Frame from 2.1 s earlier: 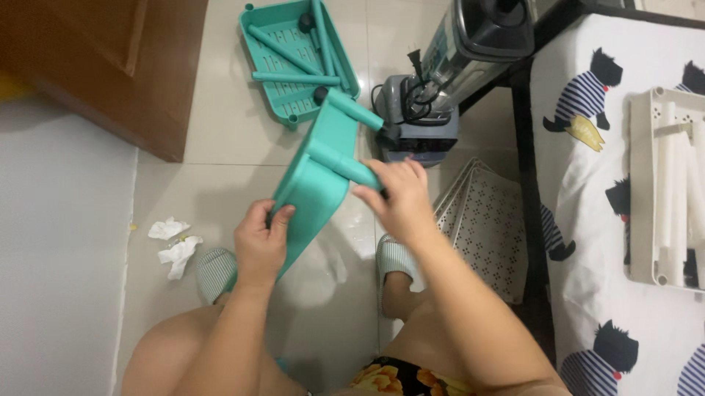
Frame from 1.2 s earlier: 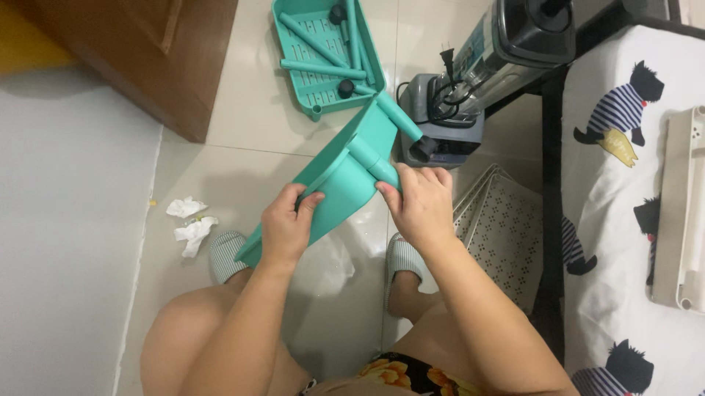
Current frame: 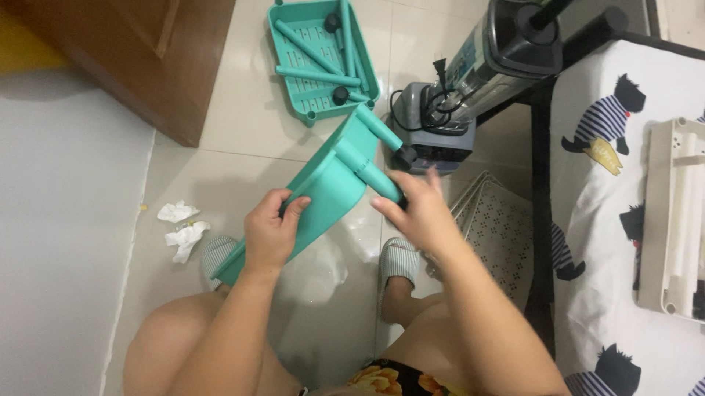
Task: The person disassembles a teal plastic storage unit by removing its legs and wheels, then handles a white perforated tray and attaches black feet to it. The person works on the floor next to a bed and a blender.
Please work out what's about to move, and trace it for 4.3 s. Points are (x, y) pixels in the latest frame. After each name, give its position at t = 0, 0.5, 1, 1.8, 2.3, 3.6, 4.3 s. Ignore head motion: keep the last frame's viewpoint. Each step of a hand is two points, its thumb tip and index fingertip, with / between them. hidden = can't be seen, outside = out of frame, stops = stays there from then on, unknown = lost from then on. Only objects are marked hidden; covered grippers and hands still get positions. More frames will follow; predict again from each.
teal slotted plastic basket: (314, 198) (315, 190) (328, 183) (317, 217) (322, 180) (262, 168) (339, 201)
short teal leg with black wheel: (386, 187) (390, 175) (398, 181) (358, 207) (375, 193) (364, 70) (364, 70)
short teal leg with black wheel: (394, 144) (381, 139) (397, 131) (365, 156) (376, 133) (332, 119) (408, 185)
left hand: (308, 199)/(294, 199) (302, 193)/(289, 196) (317, 205)/(304, 206) (321, 207)/(305, 189) (324, 214)/(307, 206) (281, 212)/(272, 200) (320, 220)/(300, 201)
right hand: (376, 198)/(386, 176) (383, 189)/(397, 166) (393, 171)/(393, 164) (352, 210)/(350, 195) (371, 192)/(371, 181) (374, 98)/(369, 100) (403, 161)/(401, 175)

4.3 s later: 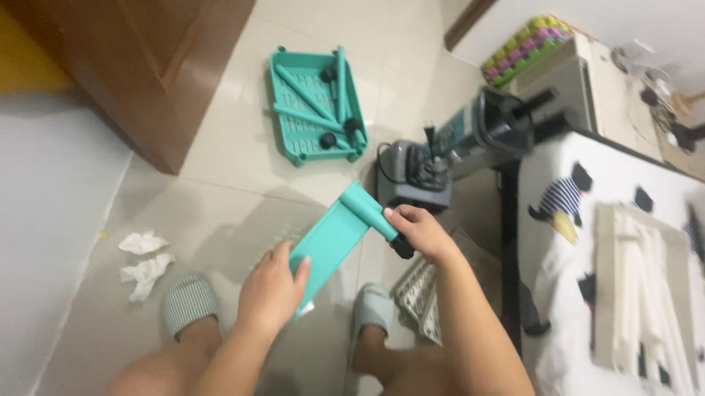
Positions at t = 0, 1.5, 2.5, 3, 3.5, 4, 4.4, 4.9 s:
teal slotted plastic basket: (325, 244) (312, 228) (287, 224) (292, 215) (291, 205) (316, 227) (325, 184) (325, 103)
short teal leg with black wheel: (391, 234) (367, 274) (379, 225) (364, 180) (340, 111) (340, 111) hidden hidden
left hand: (306, 263)/(286, 241) (305, 265)/(311, 211) (300, 250)/(257, 198) (307, 259)/(261, 210) (296, 251)/(262, 216) (338, 276)/(328, 254) (333, 280)/(339, 260) (312, 272)/(304, 233)
right hand: (386, 211)/(382, 223) (363, 260)/(342, 266) (374, 224)/(384, 211) (378, 181)/(376, 187) (350, 159)/(351, 159) (393, 220)/(388, 210) (384, 252)/(377, 241) (360, 162)/(354, 162)

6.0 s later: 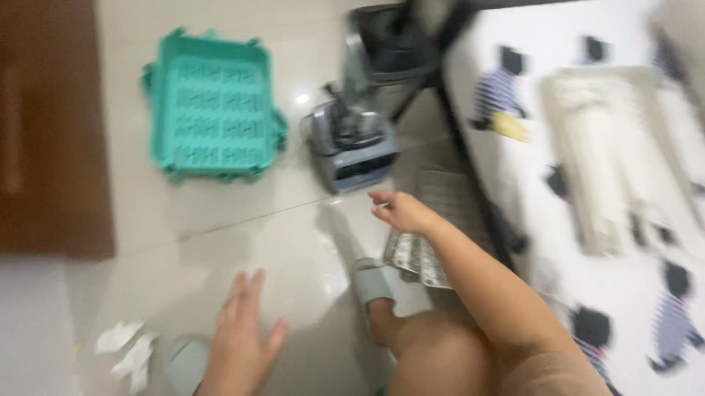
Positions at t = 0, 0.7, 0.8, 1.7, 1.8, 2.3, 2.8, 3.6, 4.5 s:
white perforated tray: (443, 220) (443, 220) (443, 220) (447, 241) (452, 247) (425, 263) (316, 248) (273, 259) hidden
left hand: (282, 323)/(256, 275) (269, 311)/(248, 286) (260, 317)/(229, 287) (263, 318)/(239, 282) (270, 317)/(245, 282) (285, 350)/(236, 299) (190, 331)/(177, 307) (151, 329)/(130, 307) unknown
right hand: (374, 212)/(371, 197) (465, 314)/(468, 297) (447, 312)/(457, 293) (450, 288)/(458, 287) (464, 295)/(470, 294) (562, 315)/(545, 305) (491, 231)/(467, 219) (388, 236)/(386, 222) (622, 252)/(622, 234)

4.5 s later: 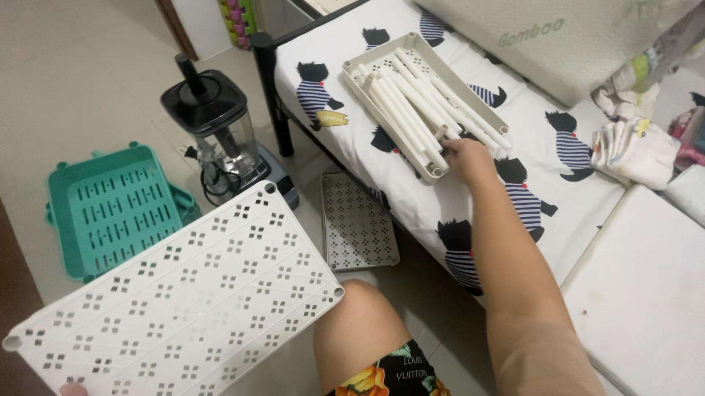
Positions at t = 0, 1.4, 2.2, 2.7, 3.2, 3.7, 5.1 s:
white perforated tray: hidden (201, 313) (196, 346) (191, 356) (181, 360) (178, 358) (203, 342)
black caster wheel: (449, 147) (434, 121) (297, 202) (289, 212) (277, 219) (277, 228) (305, 227)
right hand: (451, 155)/(446, 142) (428, 132)/(439, 112) (296, 207)/(297, 180) (289, 222)/(286, 196) (286, 222)/(278, 201) (283, 234)/(268, 219) (332, 217)/(294, 232)

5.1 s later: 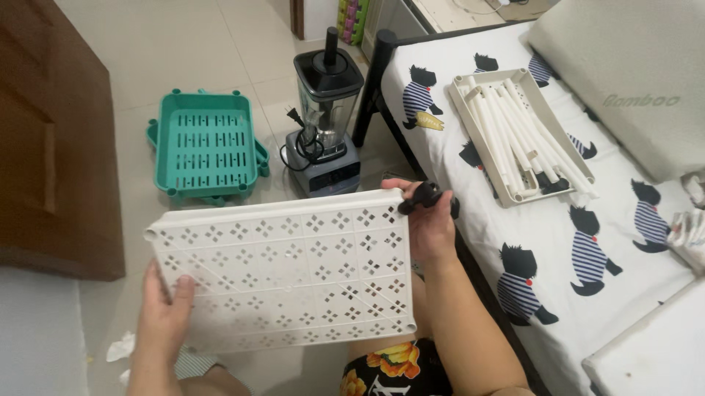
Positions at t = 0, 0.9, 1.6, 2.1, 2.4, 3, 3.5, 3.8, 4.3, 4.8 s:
white perforated tray: (289, 272) (291, 260) (254, 246) (248, 251) (252, 258) (254, 253) (260, 256) (270, 244) (294, 203) (265, 235)
black caster wheel: (422, 197) (345, 201) (266, 258) (273, 254) (284, 249) (284, 253) (218, 279) (196, 290) (235, 95) (233, 96)
left hand: (189, 277)/(162, 256) (277, 270)/(247, 259) (260, 279)/(252, 263) (268, 280)/(259, 268) (271, 279)/(264, 266) (277, 283)/(266, 265) (233, 297)/(227, 283) (224, 298)/(204, 269) (237, 273)/(222, 247) (225, 293)/(232, 271)
right hand: (452, 195)/(408, 199) (358, 214)/(339, 193) (271, 277)/(263, 242) (281, 269)/(268, 237) (287, 263)/(280, 232) (283, 268)/(278, 236) (321, 224)/(331, 186) (322, 210)/(316, 194) (347, 178)/(333, 181) (353, 187)/(356, 183)

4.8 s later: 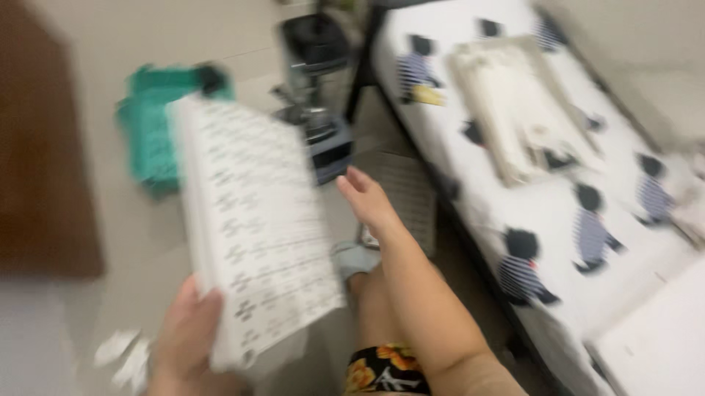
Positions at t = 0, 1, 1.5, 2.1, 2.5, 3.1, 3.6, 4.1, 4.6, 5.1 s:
white perforated tray: (256, 231) (262, 231) (235, 216) (167, 233) (176, 239) (212, 244) (236, 249) (231, 255) (232, 254) (227, 262)
black caster wheel: (209, 79) (215, 106) (167, 100) (77, 130) (79, 145) (169, 156) (220, 158) (218, 165) (220, 165) (196, 181)
black caster wheel: (553, 160) (549, 151) (493, 108) (225, 253) (217, 272) (219, 284) (218, 287) (219, 289) (212, 294) (234, 261)
left hand: (216, 294)/(223, 270) (242, 282)/(242, 268) (220, 268)/(222, 256) (193, 265)/(188, 257) (189, 266)/(185, 256) (210, 272)/(210, 253) (213, 279)/(226, 256) (215, 278)/(228, 257) (218, 275)/(227, 257) (224, 271)/(222, 245)
right hand: (348, 175)/(351, 170) (550, 159)/(559, 153) (484, 127)/(492, 107) (264, 254)/(249, 237) (256, 265)/(239, 251) (250, 270)/(244, 278) (251, 273)/(250, 276) (252, 275)/(251, 276) (249, 280)/(246, 281) (266, 235)/(259, 249)

